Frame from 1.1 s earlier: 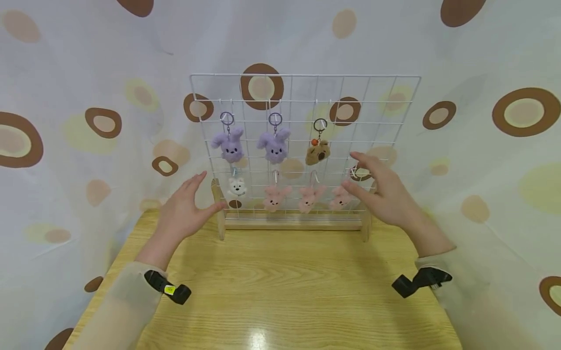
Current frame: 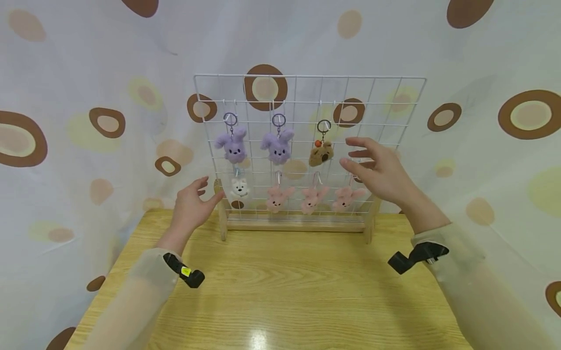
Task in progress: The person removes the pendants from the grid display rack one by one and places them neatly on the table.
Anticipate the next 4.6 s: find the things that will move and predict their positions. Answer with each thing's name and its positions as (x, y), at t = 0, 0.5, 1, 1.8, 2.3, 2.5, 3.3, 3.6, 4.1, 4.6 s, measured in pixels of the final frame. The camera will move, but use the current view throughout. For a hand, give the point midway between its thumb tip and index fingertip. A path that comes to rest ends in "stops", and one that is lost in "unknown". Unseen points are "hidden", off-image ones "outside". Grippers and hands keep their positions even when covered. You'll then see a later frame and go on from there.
brown capybara plush keychain: (321, 154) (321, 154) (321, 154) (319, 153) (320, 156) (321, 155) (324, 160) (326, 167) (338, 184) (347, 209)
right hand: (347, 152) (346, 144) (338, 141) (331, 135) (332, 133) (332, 132) (336, 135) (339, 142) (350, 160) (360, 188)

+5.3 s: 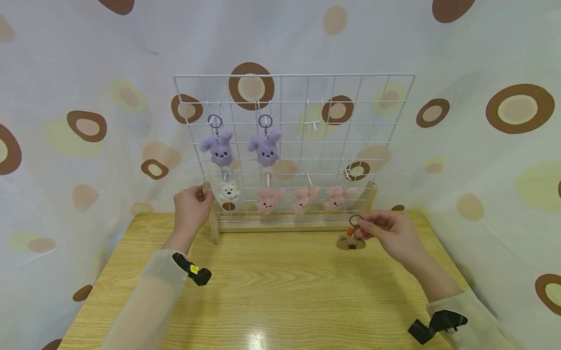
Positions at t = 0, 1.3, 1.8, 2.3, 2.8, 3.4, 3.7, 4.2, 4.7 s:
brown capybara plush keychain: (351, 241) (351, 267) (346, 259) (342, 254) (339, 252) stops
right hand: (361, 221) (363, 246) (355, 240) (349, 235) (346, 234) (341, 232) (341, 229) (331, 220) (312, 202)

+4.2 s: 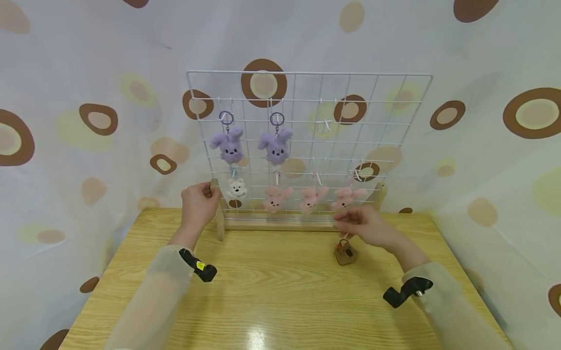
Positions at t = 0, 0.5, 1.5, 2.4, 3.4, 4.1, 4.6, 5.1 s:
purple bunny plush keychain: (277, 149) (277, 149) (277, 149) (275, 152) (282, 160) (295, 189) (306, 207) (315, 227)
right hand: (339, 221) (321, 202) (289, 135) (284, 128) (291, 135) (306, 166) (317, 188) (326, 208)

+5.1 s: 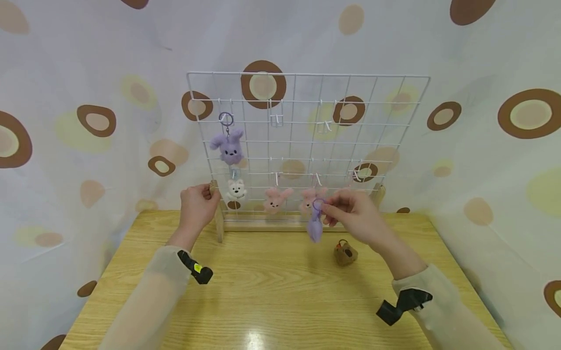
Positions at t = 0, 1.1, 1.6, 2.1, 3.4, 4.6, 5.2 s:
purple bunny plush keychain: (315, 227) (325, 257) (326, 267) (323, 267) (324, 260) stops
right hand: (326, 208) (338, 241) (340, 252) (335, 252) (329, 236) (329, 229) (324, 224)

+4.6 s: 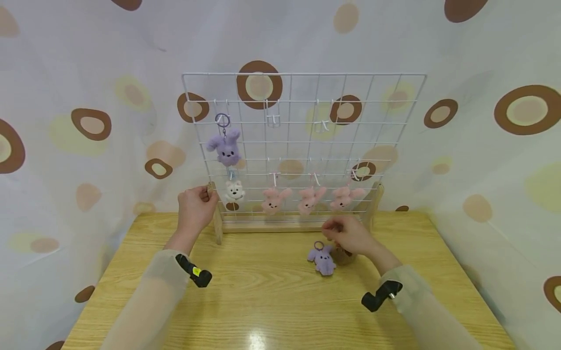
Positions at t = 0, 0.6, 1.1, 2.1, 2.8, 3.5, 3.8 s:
right hand: (328, 229) (323, 224) (313, 217) (289, 192) (277, 174) (255, 156) (245, 152)

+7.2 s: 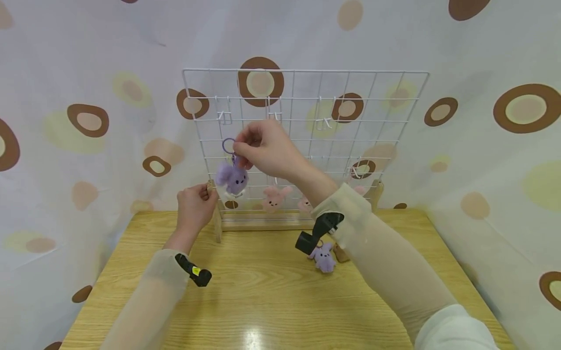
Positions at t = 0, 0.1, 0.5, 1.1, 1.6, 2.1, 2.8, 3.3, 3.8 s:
purple bunny plush keychain: (233, 178) (235, 181) (244, 189) (260, 199) (273, 208) (285, 220) (291, 237) (293, 245) (297, 256)
right hand: (244, 151) (246, 153) (255, 163) (271, 176) (285, 186) (297, 199) (303, 218) (304, 226) (308, 238)

